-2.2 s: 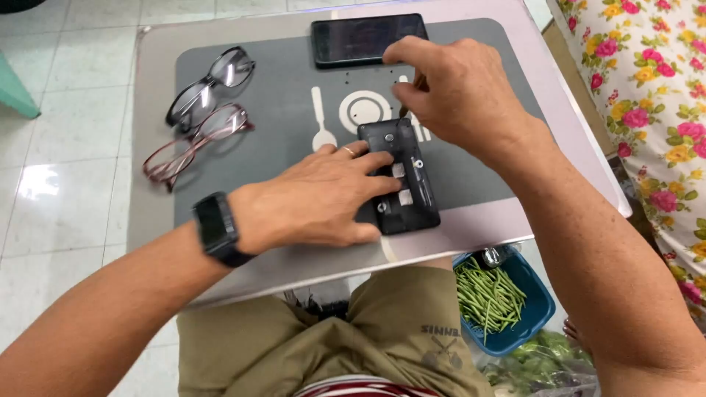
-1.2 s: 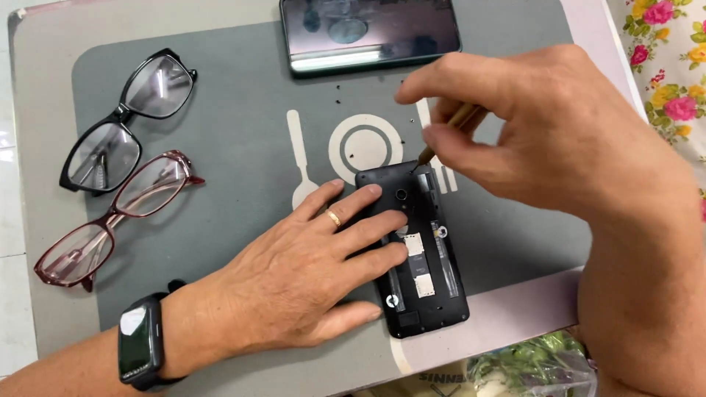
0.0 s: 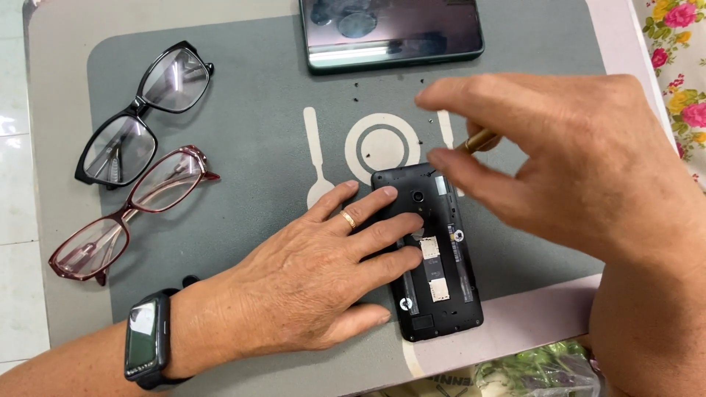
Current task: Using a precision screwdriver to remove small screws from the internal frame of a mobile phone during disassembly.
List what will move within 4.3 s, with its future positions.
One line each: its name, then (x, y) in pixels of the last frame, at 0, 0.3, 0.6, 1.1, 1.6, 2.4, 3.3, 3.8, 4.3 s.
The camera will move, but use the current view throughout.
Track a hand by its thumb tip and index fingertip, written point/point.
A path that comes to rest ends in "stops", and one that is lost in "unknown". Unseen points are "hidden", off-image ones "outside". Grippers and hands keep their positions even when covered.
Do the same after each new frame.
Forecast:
gold precision screwdriver: (478, 141) (478, 144) (480, 143) (482, 139) (481, 142) (497, 40) (490, 36) (556, 16) (536, 30)
tiny black screw: (429, 175) (430, 174) (432, 176) (439, 177) (443, 179) (421, 91) hidden hidden (420, 95)
left hand: (384, 318)/(415, 256) (383, 317)/(416, 258) (380, 318)/(413, 259) (382, 318)/(415, 261) (380, 318)/(414, 261) (376, 192)/(381, 160) (400, 89)/(398, 87) (390, 85)/(390, 87) outside/(390, 27)
right hand: (439, 140)/(429, 104) (464, 144)/(430, 106) (479, 138)/(428, 105) (468, 139)/(419, 111) (479, 144)/(424, 115) (491, 40)/(481, 34) (486, 43)/(475, 33) (552, 21)/(576, 34) (549, 30)/(573, 53)

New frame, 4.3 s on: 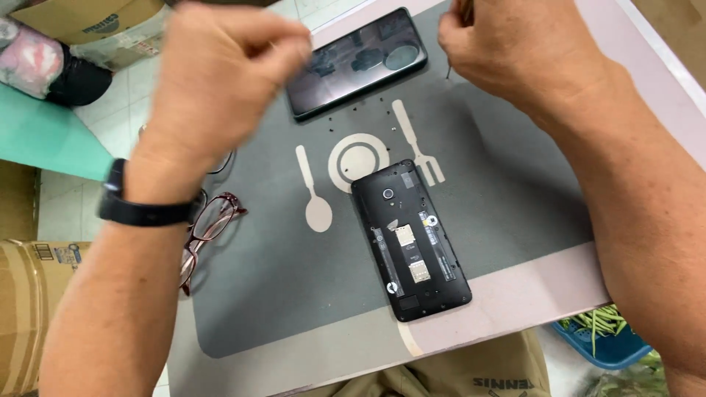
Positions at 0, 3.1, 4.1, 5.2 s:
gold precision screwdriver: (457, 22) (548, 92) (609, 289) (551, 318)
left hand: (305, 52)/(311, 72) (390, 291)/(382, 257) (396, 295)/(384, 265) (390, 294)/(384, 266)
right hand: (472, 17)/(494, 28) (582, 52)/(574, 64) (617, 254)/(660, 206) (532, 280)/(564, 262)

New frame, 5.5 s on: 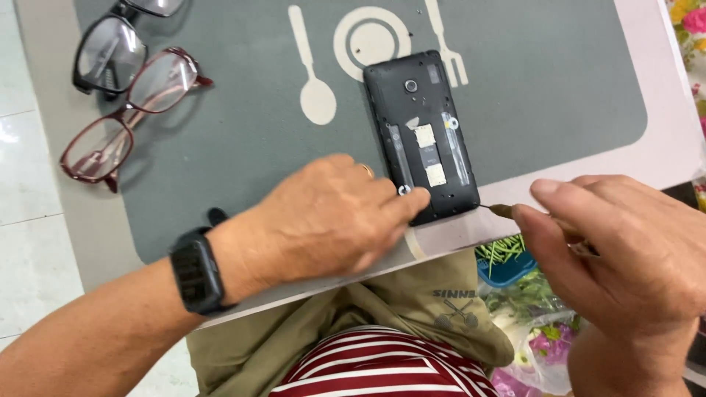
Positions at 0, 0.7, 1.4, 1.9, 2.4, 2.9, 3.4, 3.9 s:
gold precision screwdriver: (555, 224) (535, 213) (541, 209) (549, 215) (566, 213) (555, 214) (539, 212) (529, 213)
left hand: (402, 221)/(414, 197) (418, 223)/(408, 208) (409, 210)/(408, 208) (416, 210)/(412, 207) (419, 210)/(418, 201) (395, 242)/(425, 186) (390, 248)/(408, 190) (388, 249)/(410, 190)
right hand: (519, 200)/(545, 188) (534, 221)/(509, 179) (508, 223)/(529, 160) (518, 214)/(528, 178) (512, 198)/(545, 164) (537, 207)/(525, 167) (537, 193)/(529, 177) (516, 228)/(510, 178)

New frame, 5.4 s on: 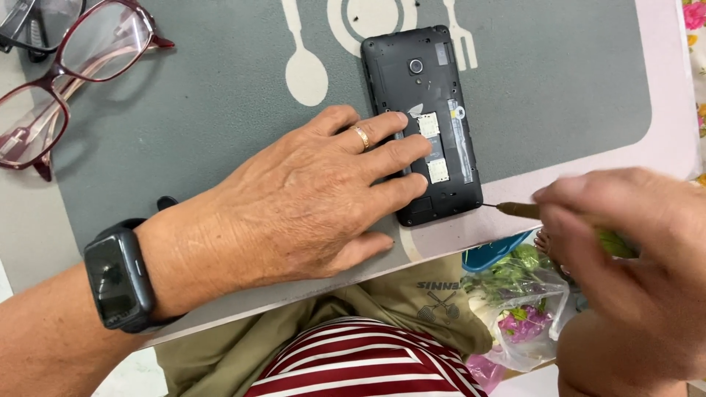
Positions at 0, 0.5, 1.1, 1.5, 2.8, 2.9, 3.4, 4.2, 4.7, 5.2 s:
gold precision screwdriver: (541, 212) (563, 222) (573, 219) (578, 216) (540, 220) (574, 221) (582, 221) (552, 196) (544, 212) (531, 191)
left hand: (383, 247)/(409, 184) (382, 248)/(416, 180) (384, 247)/(412, 184) (383, 245)/(411, 186) (383, 247)/(418, 184) (385, 247)/(424, 180) (391, 249)/(425, 180) (398, 263)/(432, 169) (397, 240)/(437, 165) (404, 262)/(439, 181)
right hand: (553, 196)/(550, 191) (548, 244)/(561, 181) (545, 223)/(563, 173) (539, 218)/(574, 166) (557, 228)/(553, 198) (544, 216)/(564, 179) (534, 230)/(573, 176) (539, 164)/(551, 149) (574, 186)/(560, 134) (537, 171)/(529, 132)

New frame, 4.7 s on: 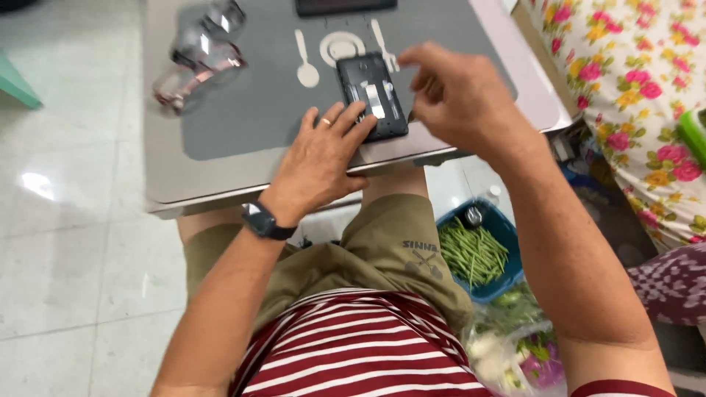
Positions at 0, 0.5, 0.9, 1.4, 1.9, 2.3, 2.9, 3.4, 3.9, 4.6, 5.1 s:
left hand: (365, 184)/(374, 118) (368, 190)/(378, 129) (367, 191)/(378, 128) (365, 200)/(381, 129) (363, 198)/(380, 129) (360, 190)/(378, 131) (361, 197)/(379, 126) (357, 189)/(379, 127) (359, 189)/(379, 129) (363, 191)/(377, 130) (365, 194)/(377, 134)
right hand: (423, 94)/(400, 64) (416, 102)/(404, 81) (415, 98)/(400, 74) (424, 106)/(399, 73) (416, 93)/(402, 75) (421, 91)/(411, 74) (420, 109)/(390, 79) (416, 95)/(401, 75) (412, 90)/(402, 80) (415, 103)/(389, 80) (412, 88)/(405, 77)

